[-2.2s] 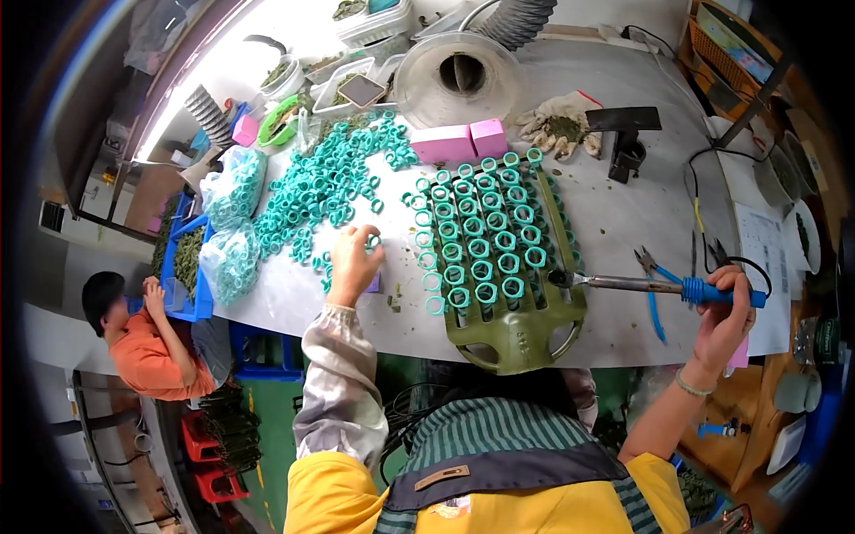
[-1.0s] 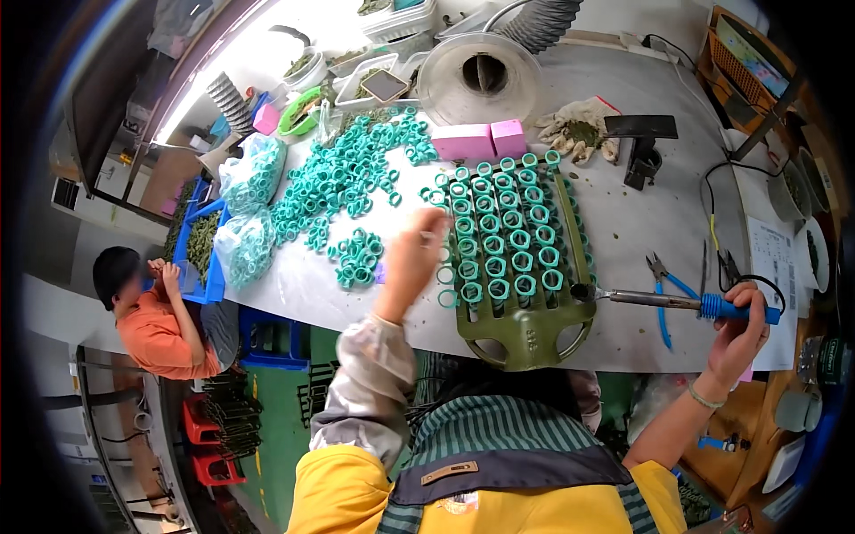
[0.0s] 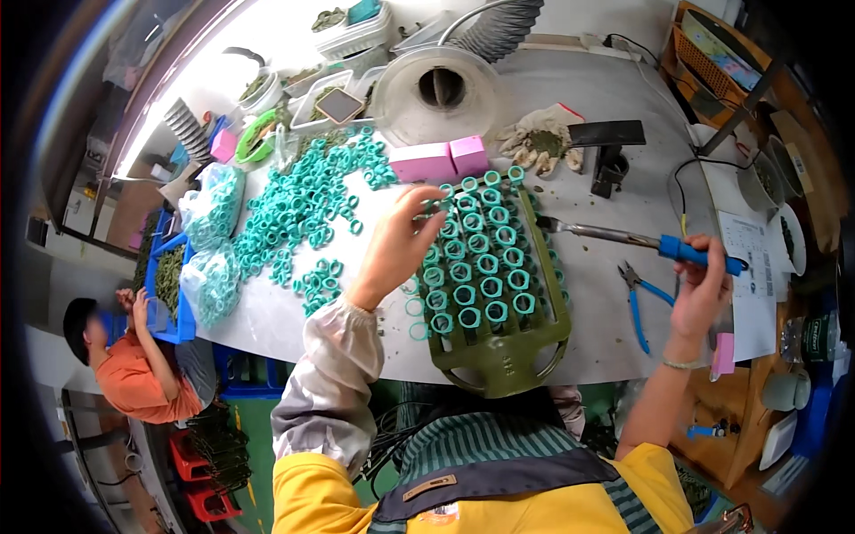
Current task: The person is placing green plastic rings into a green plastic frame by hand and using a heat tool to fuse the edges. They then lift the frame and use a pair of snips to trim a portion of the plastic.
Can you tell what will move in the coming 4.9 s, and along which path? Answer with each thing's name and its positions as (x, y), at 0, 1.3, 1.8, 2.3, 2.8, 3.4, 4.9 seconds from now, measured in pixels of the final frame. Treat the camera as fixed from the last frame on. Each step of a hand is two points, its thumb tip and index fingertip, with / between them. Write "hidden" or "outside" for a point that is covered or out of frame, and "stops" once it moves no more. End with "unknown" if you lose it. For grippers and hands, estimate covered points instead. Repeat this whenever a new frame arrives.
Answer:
blue-handled soldering iron: (649, 243) (649, 241) (641, 240) (632, 239) (649, 256) (653, 261) (665, 277)
teal plastic ring: (445, 194) (516, 191) stops
teal plastic ring: hidden (317, 240) (502, 211) (520, 213) stops
teal plastic ring: hidden hidden hidden hidden (319, 233) (400, 209) (531, 230)
left hand: (440, 219)/(442, 197) (319, 237)/(309, 233) (495, 221)/(505, 204) (520, 222)/(526, 205) (323, 236)/(314, 223) (392, 229)/(397, 208) (335, 250)/(339, 238)
right hand: (714, 245)/(696, 247) (715, 242)/(698, 246) (705, 241)/(686, 242) (695, 240)/(676, 243) (716, 252)/(698, 258) (720, 260)/(701, 264) (730, 276)/(713, 283)

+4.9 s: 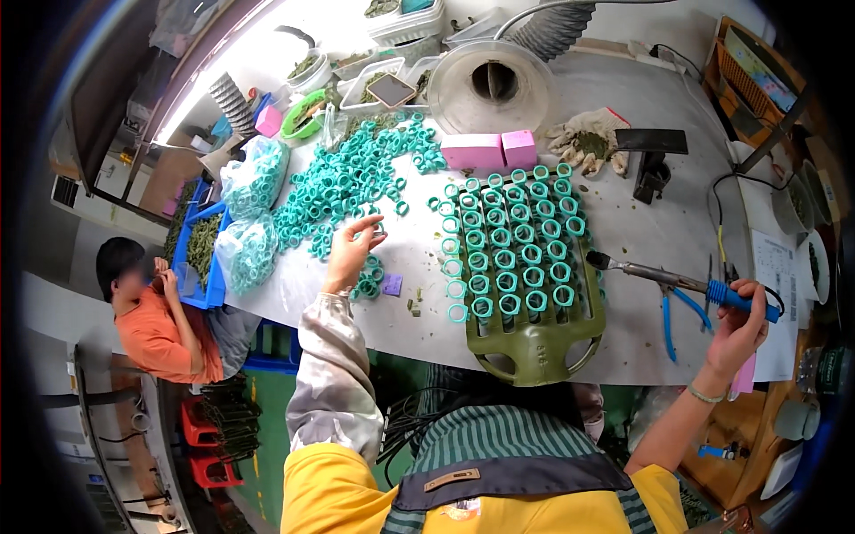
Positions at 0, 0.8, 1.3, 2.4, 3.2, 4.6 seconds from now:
blue-handled soldering iron: (697, 286) (675, 276) (697, 297) (685, 294) (706, 310) (727, 271)
teal plastic ring: (378, 228) (580, 249) stops
teal plastic ring: hidden hidden hidden hidden (397, 206) (589, 293)
left hand: (377, 229)/(382, 218) (575, 257)/(589, 241) (392, 199)/(386, 194) (583, 281)/(597, 263) (402, 210)/(394, 196) (584, 310)/(597, 286)
right hand: (758, 291)/(742, 296) (735, 279)/(717, 281) (758, 297)/(743, 302) (745, 292)/(727, 298) (767, 311)/(750, 319) (778, 280)/(761, 279)

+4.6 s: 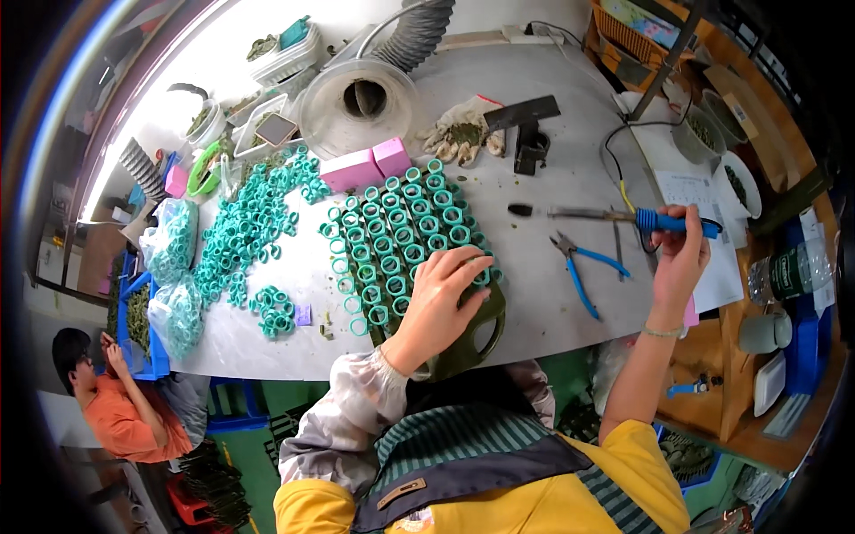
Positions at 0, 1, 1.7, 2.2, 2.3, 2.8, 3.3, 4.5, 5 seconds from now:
blue-handled soldering iron: (625, 216) (559, 114) stops
olive plastic frame with teal rings: (417, 267) (419, 271) (592, 378) outside outside (601, 517) (582, 462) hidden hidden
teal plastic ring: (436, 182) (463, 170) hidden hidden hidden hidden hidden hidden hidden
teal plastic ring: (444, 199) (468, 194) hidden hidden hidden hidden hidden hidden hidden
teal plastic ring: (452, 216) (474, 219) hidden hidden hidden hidden hidden hidden hidden
teal plastic ring: (460, 235) (477, 247) hidden hidden hidden hidden hidden hidden hidden
teal plastic ring: (481, 276) (487, 302) hidden hidden hidden hidden hidden hidden hidden
left hand: (482, 294)/(487, 267) (382, 371)/(389, 342) (420, 357)/(457, 330) (590, 398)/(610, 399) (576, 368)/(589, 372) (546, 340)/(548, 341) (532, 373)/(543, 373) (351, 364)/(356, 363) (281, 434)/(292, 429)
right hand: (689, 209)/(669, 214) (615, 115)/(605, 125) (720, 452)/(729, 441) outside outside (598, 530)/outside (574, 475)/(573, 477) (414, 373)/(403, 367) (416, 372)/(405, 365)

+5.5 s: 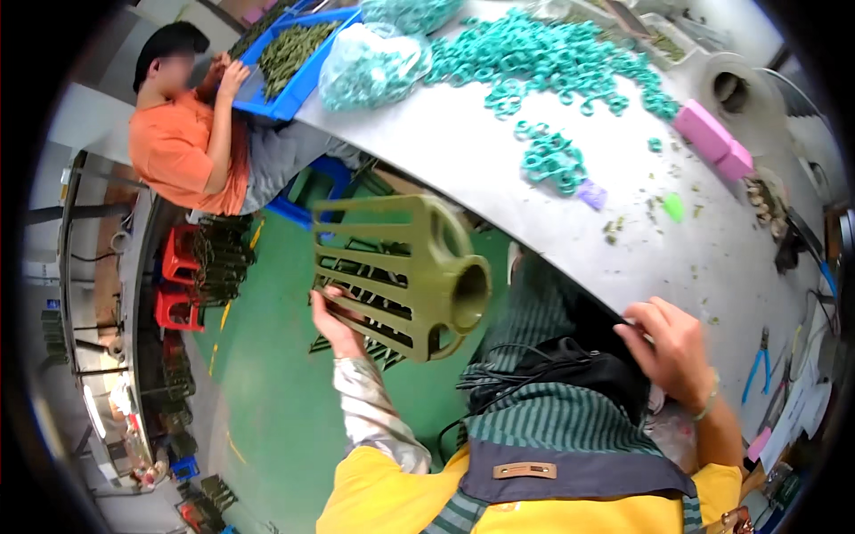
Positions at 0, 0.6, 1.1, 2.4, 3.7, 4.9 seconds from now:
bare olive slatted plastic frame: (394, 274) hidden (795, 215) (790, 170) (779, 167) (780, 165)
right hand: (623, 337)/(636, 317) (751, 281)/(783, 256) (798, 274)/(803, 248) unknown

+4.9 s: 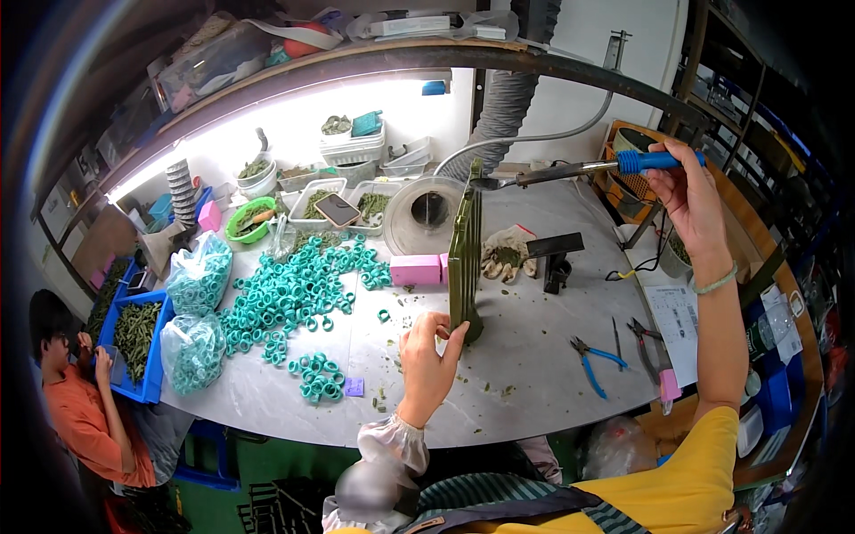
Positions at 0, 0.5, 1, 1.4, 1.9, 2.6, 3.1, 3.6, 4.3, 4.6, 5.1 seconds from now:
blue-handled soldering iron: (608, 164) (627, 186) (575, 293) (530, 318) (535, 329) (513, 356) (515, 362) (513, 362) (529, 343) (510, 374) (495, 380)
left hand: (464, 329)/(450, 326) (465, 320)/(440, 303) (411, 241)/(404, 220) (420, 244)/(412, 222) (419, 233)/(412, 217) (419, 255)/(406, 232) (397, 245)/(393, 237) (387, 239)/(394, 235) (383, 240)/(391, 235) (393, 239)/(394, 233) (395, 239)/(394, 237)
right hand: (675, 143)/(656, 147) (688, 170)/(671, 173) (627, 296)/(615, 297) (549, 360)/(550, 348) (553, 372)/(550, 359) (522, 402)/(521, 388) (518, 411)/(517, 394) (517, 415)/(512, 403) (535, 387)/(531, 378) (522, 423)/(518, 413) (499, 431)/(496, 417)

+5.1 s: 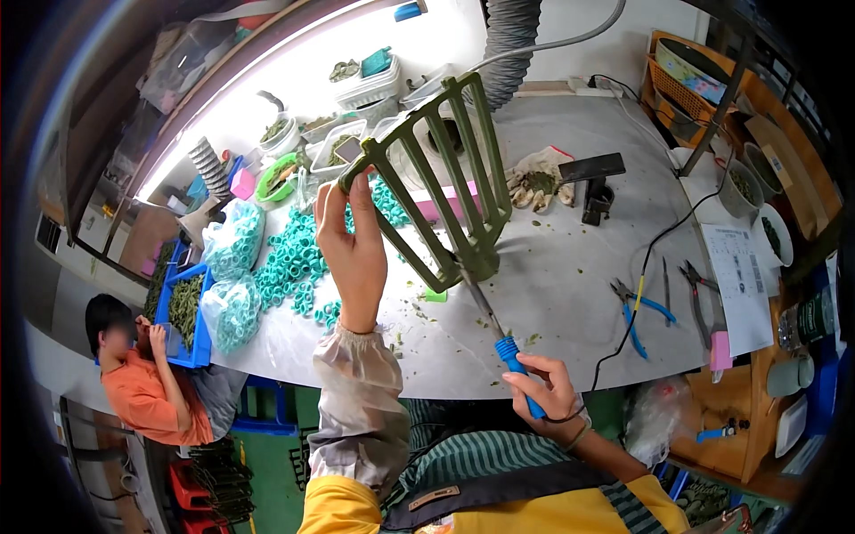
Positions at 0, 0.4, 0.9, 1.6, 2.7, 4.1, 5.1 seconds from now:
blue-handled soldering iron: (498, 334) (499, 321) (492, 356) (483, 351) (496, 354) (521, 296) (627, 282)
bare olive slatted plastic frame: (437, 187) (441, 186) (438, 186) (439, 184) (440, 184) (430, 187) (459, 299)
left hand: (361, 182)/(368, 178) (362, 183)/(365, 178) (363, 184)/(368, 185) (348, 189)/(360, 191) (366, 216)/(365, 201) (372, 236)/(385, 229) (385, 302)/(401, 311)
right hand: (513, 388)/(504, 374) (521, 377)/(511, 371) (515, 403)/(508, 389) (502, 402)/(496, 389) (513, 408)/(511, 390) (531, 353)/(531, 339) (651, 325)/(644, 318)

